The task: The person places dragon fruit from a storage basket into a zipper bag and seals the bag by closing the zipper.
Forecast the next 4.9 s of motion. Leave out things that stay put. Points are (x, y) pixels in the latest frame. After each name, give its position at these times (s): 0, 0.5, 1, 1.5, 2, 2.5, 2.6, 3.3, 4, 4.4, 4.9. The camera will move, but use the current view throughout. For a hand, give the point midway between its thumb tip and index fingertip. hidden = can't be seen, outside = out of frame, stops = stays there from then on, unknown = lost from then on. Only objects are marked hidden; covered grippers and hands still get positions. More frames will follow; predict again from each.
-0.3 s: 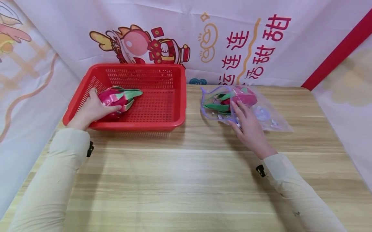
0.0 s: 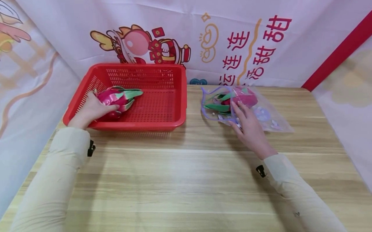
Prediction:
pink dragon fruit with green leaves: (115, 101) (115, 101) (115, 100) (114, 97) (114, 92) (122, 90) (123, 88) (136, 84) (163, 89) (179, 97) (199, 105)
left hand: (105, 97) (106, 98) (107, 98) (107, 96) (107, 93) (114, 91) (115, 90) (128, 87) (153, 92) (168, 99) (189, 105)

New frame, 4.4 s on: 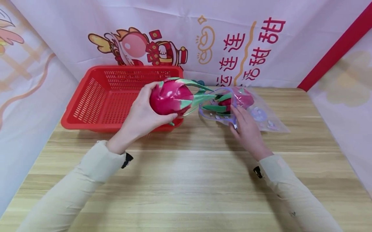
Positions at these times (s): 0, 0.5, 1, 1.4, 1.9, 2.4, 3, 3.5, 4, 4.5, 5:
pink dragon fruit with green leaves: (176, 97) (195, 105) (206, 105) (212, 106) (216, 104) (216, 100) (214, 96) (218, 100) (223, 96) (227, 100) (226, 105)
left hand: (166, 100) (186, 106) (198, 105) (204, 105) (206, 103) (205, 98) (202, 92) (207, 96) (212, 96) (217, 99) (217, 102)
right hand: (227, 115) (229, 115) (229, 115) (234, 116) (235, 114) (234, 114) (234, 114) (232, 115) (231, 115) (229, 117) (240, 113)

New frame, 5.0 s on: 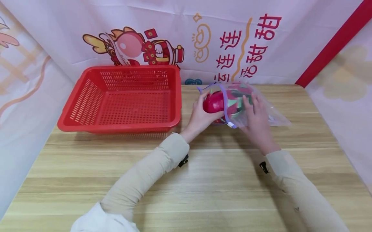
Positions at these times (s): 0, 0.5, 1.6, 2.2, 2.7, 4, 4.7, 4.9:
pink dragon fruit with green leaves: (223, 104) (226, 107) (235, 108) (237, 107) (240, 108) (242, 109) (237, 110) (237, 110)
left hand: (214, 100) (214, 104) (224, 107) (224, 106) (225, 107) (223, 106) (210, 105) (206, 105)
right hand: (238, 111) (237, 111) (236, 111) (234, 111) (237, 116) (234, 108) (227, 109) unknown

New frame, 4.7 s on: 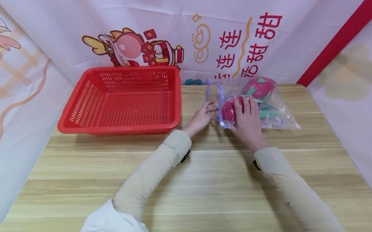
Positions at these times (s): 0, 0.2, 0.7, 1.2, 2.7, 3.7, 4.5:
left hand: (210, 106) (206, 106) (218, 119) (219, 126) (220, 122) (221, 116) (220, 112)

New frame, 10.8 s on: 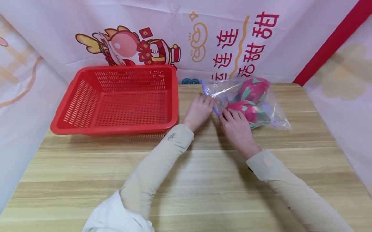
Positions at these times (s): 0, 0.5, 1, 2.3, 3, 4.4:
left hand: (209, 101) (209, 100) (210, 102) (208, 100) (205, 97) (203, 93)
right hand: (218, 117) (214, 110) stops

